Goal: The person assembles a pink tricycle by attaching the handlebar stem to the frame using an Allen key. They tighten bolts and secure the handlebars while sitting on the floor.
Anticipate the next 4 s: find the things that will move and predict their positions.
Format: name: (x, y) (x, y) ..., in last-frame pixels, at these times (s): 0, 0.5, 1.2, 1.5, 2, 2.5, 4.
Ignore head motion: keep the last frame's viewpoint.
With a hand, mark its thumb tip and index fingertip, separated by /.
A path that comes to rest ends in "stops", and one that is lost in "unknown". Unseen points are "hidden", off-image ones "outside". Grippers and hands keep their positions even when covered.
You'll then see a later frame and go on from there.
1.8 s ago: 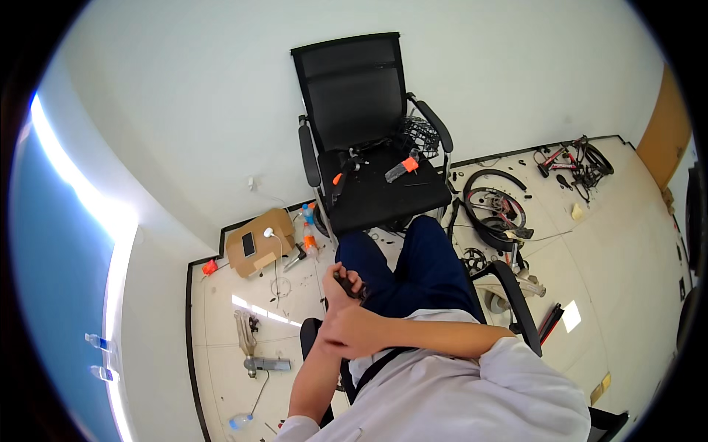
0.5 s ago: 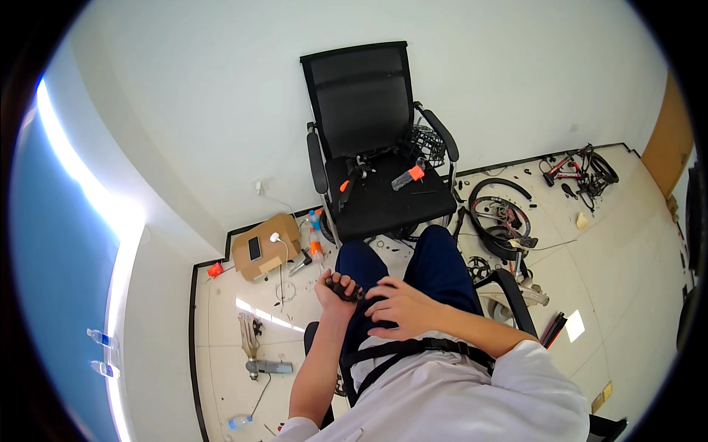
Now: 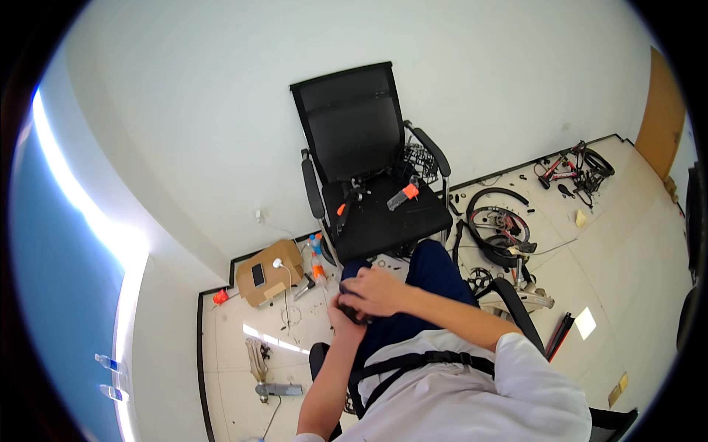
small black metal bike part: (352, 313) (346, 309) (355, 310) (354, 311) (353, 314) (352, 316) (324, 312)
black Allen key: (373, 312) (375, 311) (384, 306) hidden hidden hidden (357, 331)
left hand: (335, 294)/(346, 296) (329, 291)/(335, 301) (341, 291)/(347, 302) (353, 296)/(362, 305) (354, 293)/(362, 298) (347, 295)/(351, 307) (314, 295)/(318, 300)
right hand: (351, 306)/(352, 296) (393, 332)/(397, 320) (400, 321)/(398, 306) (350, 339)/(341, 324) (365, 316)/(359, 304) (382, 329)/(371, 326) (358, 347)/(371, 335)

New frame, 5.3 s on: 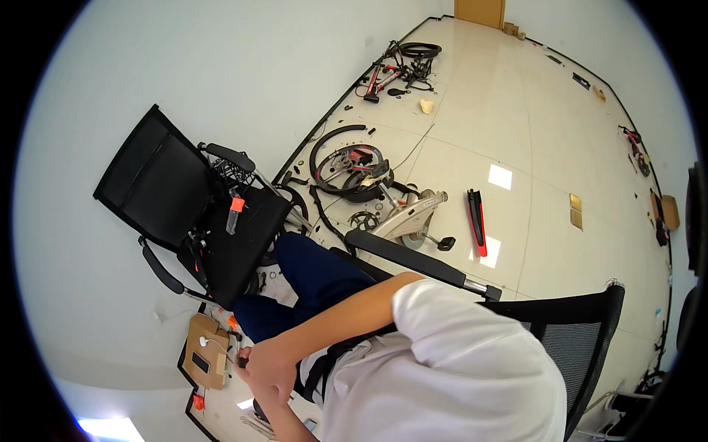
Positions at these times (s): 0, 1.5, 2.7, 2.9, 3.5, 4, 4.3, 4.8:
small black metal bike part: (243, 361) (265, 354) hidden hidden (286, 313) (290, 321) (279, 301) (188, 300)
black Allen key: hidden hidden hidden hidden hidden (275, 300) (256, 280) (186, 272)
left hand: (233, 353)/(238, 357) (245, 341)/(251, 355) (234, 344)/(244, 335) (247, 331)/(257, 326) (279, 314)/(288, 318) (276, 310)/(280, 315) (270, 292)/(273, 295) (183, 296)/(184, 296)
right hand: (281, 398)/(282, 374) (256, 322)/(258, 307) (261, 309)/(259, 302) (267, 375)/(266, 363) (297, 367)/(288, 360) (261, 296)/(263, 296) (256, 279)/(257, 275) (181, 276)/(187, 266)

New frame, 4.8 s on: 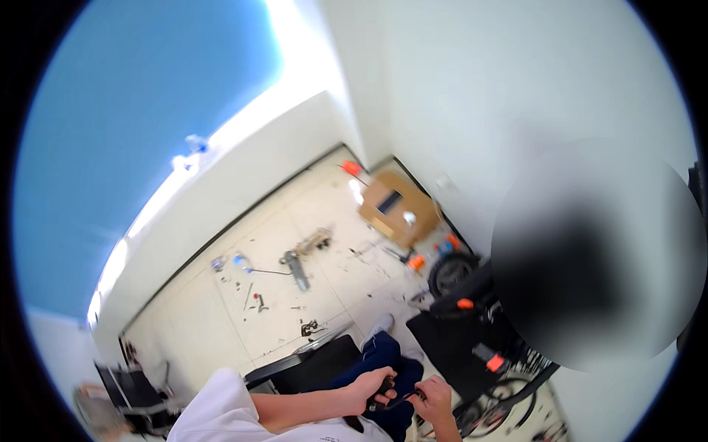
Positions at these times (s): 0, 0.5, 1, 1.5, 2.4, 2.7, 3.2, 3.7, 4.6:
small black metal bike part: (382, 391) (269, 295) (170, 311) (183, 391) outside outside outside outside hidden
black Allen key: (405, 398) (284, 277) (155, 293) (154, 400) outside outside outside hidden hidden
left hand: (395, 373)/(390, 382) (256, 271)/(270, 283) (163, 312)/(167, 315) (182, 395)/(182, 394) outside outside outside outside unknown
right hand: (401, 397)/(417, 388) (287, 289)/(285, 277) (161, 305)/(166, 297) (149, 387)/(154, 389) outside outside outside unknown

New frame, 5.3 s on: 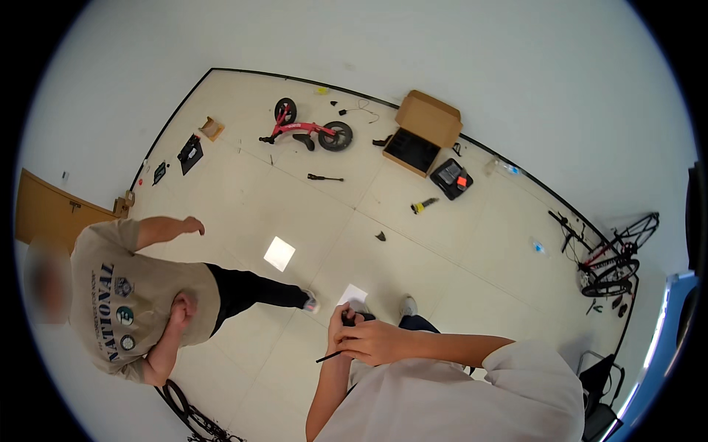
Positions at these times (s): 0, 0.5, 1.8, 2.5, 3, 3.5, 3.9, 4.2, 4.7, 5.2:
small black metal bike part: (356, 319) (306, 206) (248, 126) (263, 167) (262, 165) (255, 155) stops
black Allen key: (331, 355) (301, 182) (252, 120) (279, 148) (290, 139) (304, 140) (322, 148) (311, 147) (292, 146) (292, 151)
detached black front wheel: (285, 110) (285, 110) (285, 110) (285, 110) (285, 110) (285, 121) (283, 126) stops
left hand: (343, 300)/(344, 314) (307, 196)/(313, 199) (251, 124)/(252, 128) (265, 164)/(266, 169) (265, 168)/(263, 167) (278, 161)/(279, 156) (282, 160)/(280, 159) (280, 157)/(277, 157) (281, 155)/(279, 155) (283, 161)/(282, 161)
right hand: (347, 355)/(338, 349) (305, 190)/(304, 191) (252, 121)/(252, 118) (273, 150)/(276, 151) (283, 140)/(289, 139) (300, 138)/(303, 138) (321, 140)/(322, 145) (307, 134)/(308, 136) (292, 144)/(293, 146) (292, 151)/(293, 150)

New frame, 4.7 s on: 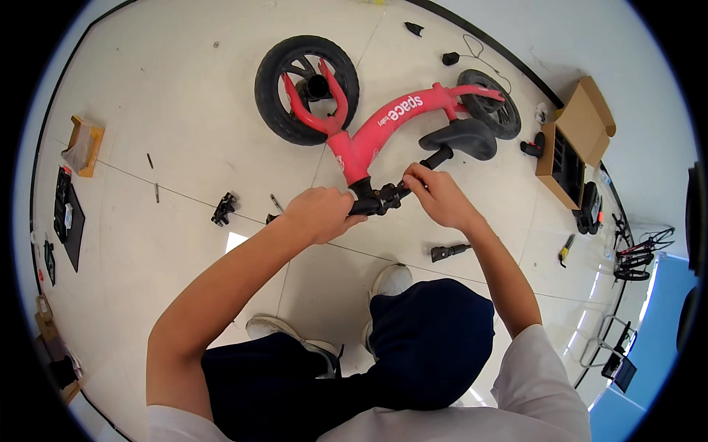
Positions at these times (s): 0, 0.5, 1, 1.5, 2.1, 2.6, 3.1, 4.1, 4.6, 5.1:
black Allen key: (406, 185) (404, 199) (401, 202) (422, 225) (416, 162) outside (358, 100) (320, 135) (306, 179) (340, 249)
pink balance bike with black handlebar and seat: (394, 114) (396, 120) (396, 119) (391, 126) (376, 119) (323, 67) (280, 91) (269, 73) (294, 124) (337, 134)
detached black front wheel: (308, 90) (305, 93) (303, 91) (302, 88) (282, 113) stops
left hand: (360, 219)/(337, 212) (356, 227)/(347, 222) (354, 231)/(348, 228) (354, 236)/(344, 233) (324, 225)/(314, 225) (231, 113)/(216, 149) (179, 124)/(168, 157) (161, 55)/(149, 74) (253, 221)/(235, 253) (324, 296)/(321, 283)
right hand: (408, 181)/(406, 182) (402, 200)/(406, 197) (400, 200)/(402, 201) (416, 199)/(411, 208) (413, 101)/(416, 113) outside (340, 69)/(337, 83) (300, 99)/(299, 120) (285, 179)/(280, 181) (333, 280)/(331, 261)

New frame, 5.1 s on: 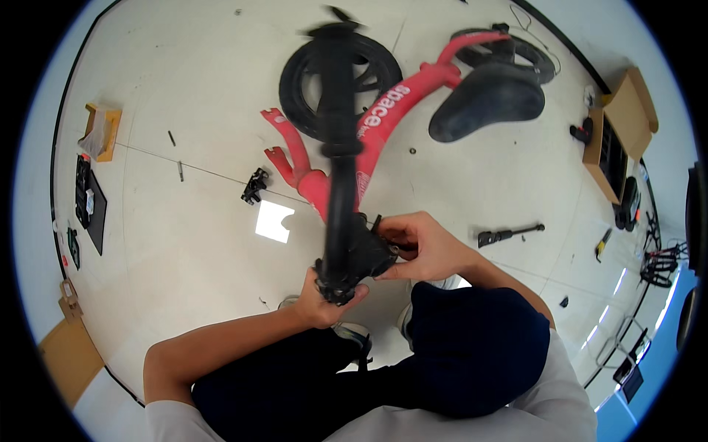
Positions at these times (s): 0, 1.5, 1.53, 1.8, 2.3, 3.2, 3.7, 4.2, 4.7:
black Allen key: (389, 242) (364, 219) (363, 218) (366, 218) (369, 219) (362, 230) (354, 223) (354, 196) (386, 160)
pink balance bike with black handlebar and seat: (385, 110) (364, 104) (365, 104) (365, 104) (354, 111) (348, 112) (351, 101) (345, 92) (352, 87)
left hand: (368, 288)/(366, 275) (339, 256)/(337, 242) (340, 255)/(338, 242) (343, 255)/(340, 240) (348, 252)/(337, 255) (339, 267)/(324, 269) (323, 261)/(311, 258) (292, 243)/(296, 232) (292, 228)/(283, 242)
right hand: (381, 276)/(379, 254) (367, 217)/(390, 234) (367, 218)/(390, 234) (369, 217)/(393, 231) (375, 219)/(390, 228) (365, 234)/(379, 237) (356, 223)/(367, 218) (363, 196)/(384, 200) (391, 176)/(397, 199)

